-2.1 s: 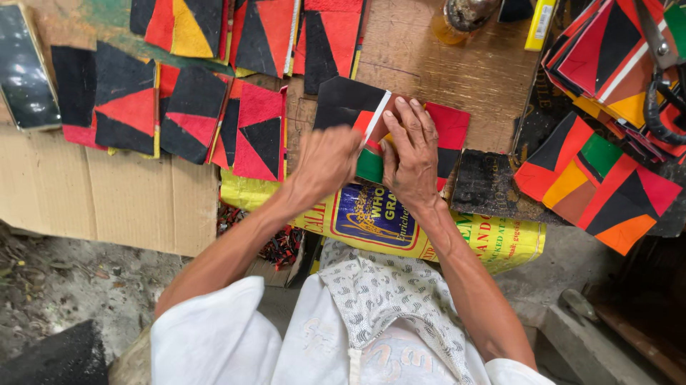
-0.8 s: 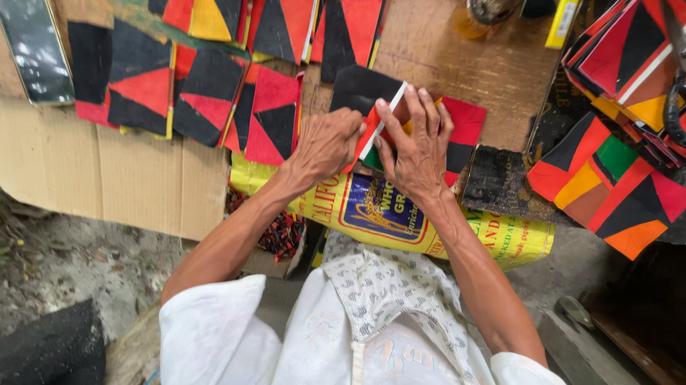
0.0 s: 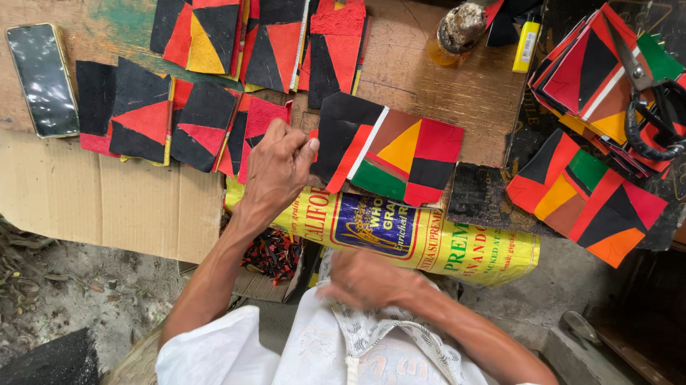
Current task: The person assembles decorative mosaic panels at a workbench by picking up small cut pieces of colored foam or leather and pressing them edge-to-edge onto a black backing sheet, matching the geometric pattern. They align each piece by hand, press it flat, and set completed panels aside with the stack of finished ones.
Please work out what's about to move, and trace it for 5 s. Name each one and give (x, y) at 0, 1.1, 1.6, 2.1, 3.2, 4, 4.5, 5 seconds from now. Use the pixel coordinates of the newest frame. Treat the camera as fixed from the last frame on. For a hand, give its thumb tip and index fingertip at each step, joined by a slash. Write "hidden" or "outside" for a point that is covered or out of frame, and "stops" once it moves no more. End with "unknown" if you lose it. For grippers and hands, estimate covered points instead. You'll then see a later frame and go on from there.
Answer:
mosaic panel with white stripe: (388, 150) (627, 207) (568, 197) (578, 200) stops
small orange-red scrap: hidden (372, 142) (391, 136) (465, 115) (481, 103) stops
orange, black and yellow patch: (212, 37) (212, 37) (212, 37) (212, 37) (219, 19) (331, 69) (403, 102) (410, 137)
black, orange, green and brown patch: (175, 31) (175, 31) (175, 31) (175, 31) (172, 11) (287, 83) (357, 126) (379, 122)
left hand: (314, 145)/(301, 153) (349, 126)/(342, 137) (375, 135)/(367, 143) (461, 110)/(453, 118) (269, 49)/outside outside (392, 154)/(402, 116) (355, 154)/(358, 128)
right hand: (338, 265)/(323, 251) (584, 224)/(616, 216) (547, 228)/(545, 213) (459, 208)/(456, 222) (277, 85)/(260, 48) (279, 80)/(264, 51) (437, 123)/(451, 88) (395, 179)/(406, 141)

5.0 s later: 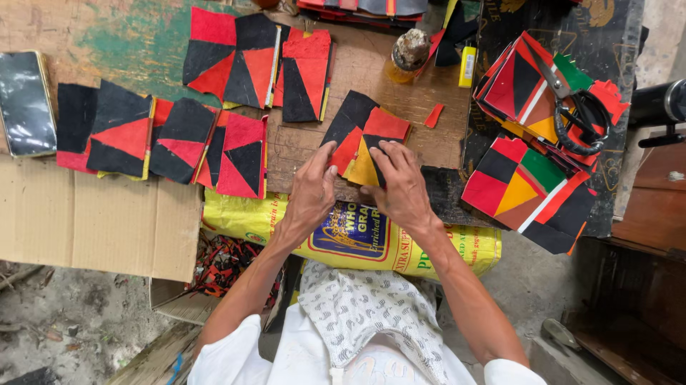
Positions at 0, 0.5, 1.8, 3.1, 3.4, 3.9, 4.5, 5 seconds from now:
orange, black and yellow patch: (377, 147) (432, 121) (416, 187) (435, 157) (436, 155) (440, 150) stops
long crimson triangle piece: hidden (386, 152) (386, 152) (406, 158) (410, 161) stops
black, orange, green and brown patch: (348, 134) (361, 137) (366, 135) stops
left hand: (330, 167)/(330, 144) (370, 188)/(384, 168) (350, 95)/(347, 77) (380, 168)/(392, 144) (384, 170)/(396, 145) (387, 172)/(399, 145) stops
right hand: (368, 190)/(376, 153) (445, 139)/(450, 132) (406, 206)/(408, 183) (420, 173)/(427, 151) (421, 170)/(428, 148) (423, 164)/(432, 142) stops

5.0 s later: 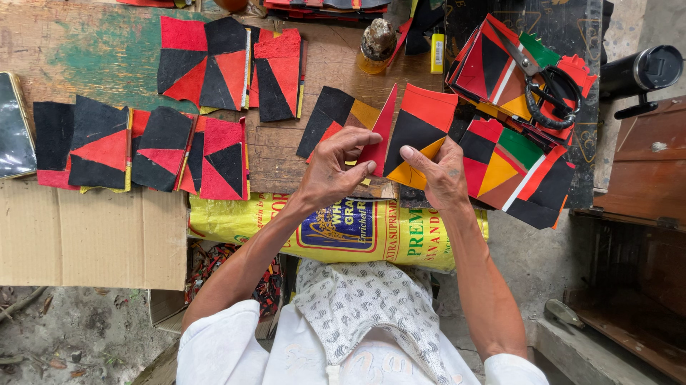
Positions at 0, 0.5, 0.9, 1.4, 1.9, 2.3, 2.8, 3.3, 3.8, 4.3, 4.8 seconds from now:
orange, black and yellow patch: (420, 136) (418, 137) (416, 138) (412, 140) (411, 142) (409, 146) (407, 148) (405, 150) (403, 152) (400, 161) (398, 168)
long crimson triangle piece: (378, 139) (375, 138) (374, 140) (374, 142) (370, 137) (371, 146) (371, 150) (369, 153) (368, 154) (367, 164) (365, 171)
left hand: (372, 164)/(382, 136) (374, 162)/(377, 135) (373, 164)/(375, 135) (377, 170)/(381, 139) (378, 162)/(381, 127) (372, 164)/(381, 138) (372, 164)/(378, 136) (371, 167)/(375, 136) (370, 169)/(375, 140) (371, 168)/(373, 144) (367, 174)/(375, 150)
right hand: (405, 151)/(413, 131) (392, 170)/(408, 132) (388, 169)/(406, 134) (384, 168)/(404, 134) (390, 167)/(395, 141) (389, 168)/(394, 148) (384, 173)/(390, 151) (381, 175)/(387, 152) (380, 176)/(387, 151) (382, 176)/(388, 159) (380, 179)/(386, 159)

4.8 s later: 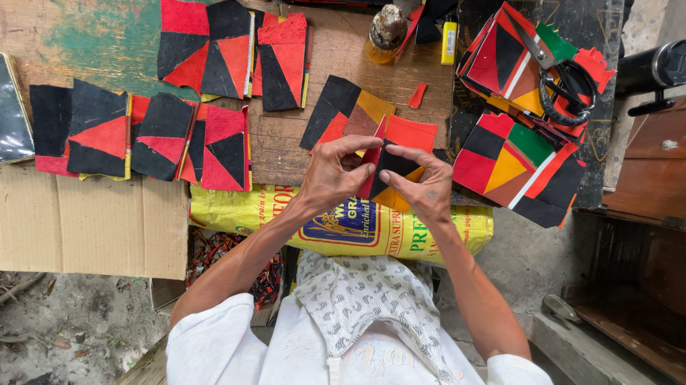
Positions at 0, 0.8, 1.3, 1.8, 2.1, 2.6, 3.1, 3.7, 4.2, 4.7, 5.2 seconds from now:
long crimson triangle piece: (370, 164) (367, 169) (362, 169) (356, 162) (357, 161) stops
left hand: (371, 167)/(381, 143) (373, 160)/(378, 141) (373, 157)/(379, 135) (367, 141)/(373, 124) (366, 139)/(371, 121) (368, 141)/(373, 124) (370, 135)/(361, 124) (365, 136)/(353, 130) (374, 133)/(365, 122) stops
right hand: (384, 173)/(391, 152) (385, 166)/(390, 153) (387, 161)/(392, 143) (381, 149)/(386, 134) (382, 146)/(387, 132) (378, 146)/(385, 133) (382, 143)/(390, 134) (383, 143)/(392, 135) (388, 140)/(398, 117) (391, 138)/(396, 122) (389, 138)/(395, 123)

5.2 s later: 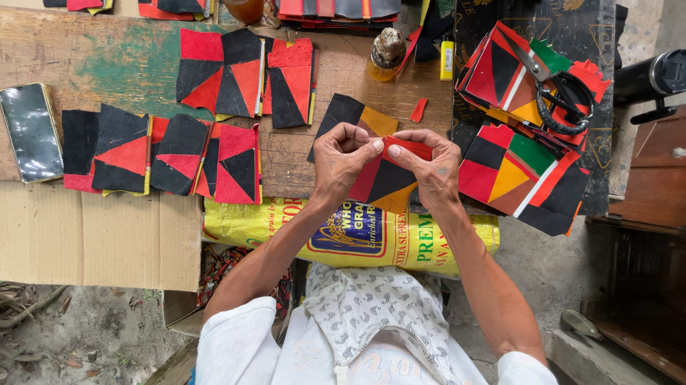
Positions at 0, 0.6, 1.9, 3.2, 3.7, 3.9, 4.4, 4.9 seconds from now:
orange, black and yellow patch: (398, 172) (397, 180) (410, 143) (466, 148) (438, 155) (423, 156) (441, 154) (447, 140)
long crimson triangle piece: (367, 176) hidden (376, 147) (434, 152) (412, 163) (398, 164) (408, 160) (415, 152)
black, orange, green and brown patch: (354, 123) (354, 123) (354, 123) (365, 144) (357, 165) (355, 166) (356, 164) (357, 158)
left hand: (378, 143)/(370, 140) (383, 144)/(373, 149) (386, 160)/(373, 146) (344, 134)/(353, 116) (326, 148)/(331, 128) (320, 166)/(321, 155) (365, 189)/(358, 173) (365, 187)/(357, 161)
right hand: (393, 151)/(399, 137) (390, 148)/(401, 130) (395, 159)/(405, 144) (448, 177)/(461, 160) (434, 178)/(419, 163) (420, 177)/(412, 169) (424, 182)/(429, 166) (440, 166)/(441, 145)

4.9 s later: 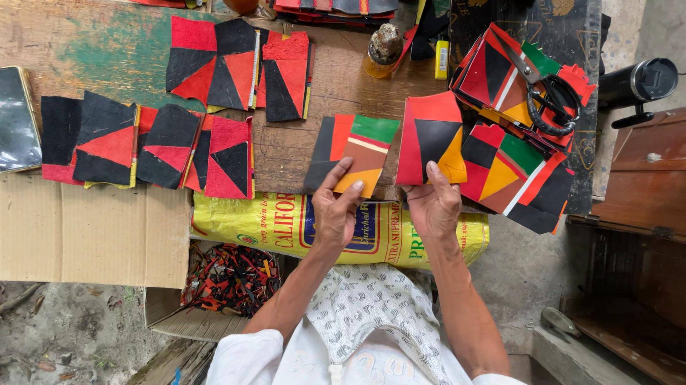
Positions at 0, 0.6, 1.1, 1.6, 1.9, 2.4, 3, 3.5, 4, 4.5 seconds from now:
long crimson triangle piece: (408, 150) (407, 137) (406, 137) (404, 138) (404, 138) (403, 137) (404, 139) (403, 140) (409, 134) (408, 136)
black, orange, green and brown patch: (350, 155) (344, 119) (346, 121) (347, 121) (346, 121) (343, 121) (342, 124) (343, 124) (350, 119) (349, 119)
left hand: (358, 184)/(349, 158) (372, 168)/(352, 132) (374, 169)/(354, 132) (374, 170)/(355, 133) (374, 170)/(354, 133) (374, 169)/(352, 132) (375, 168)/(352, 133) (374, 168)/(352, 134) (383, 155)/(351, 123) (381, 155)/(352, 125)
right hand: (432, 164)/(434, 144) (411, 163)/(421, 147) (410, 162)/(423, 144) (410, 161)/(422, 143) (408, 162)/(423, 141) (396, 169)/(415, 149) (394, 169)/(409, 153) (393, 171)/(409, 153) (401, 162)/(423, 140) (400, 164)/(422, 144)

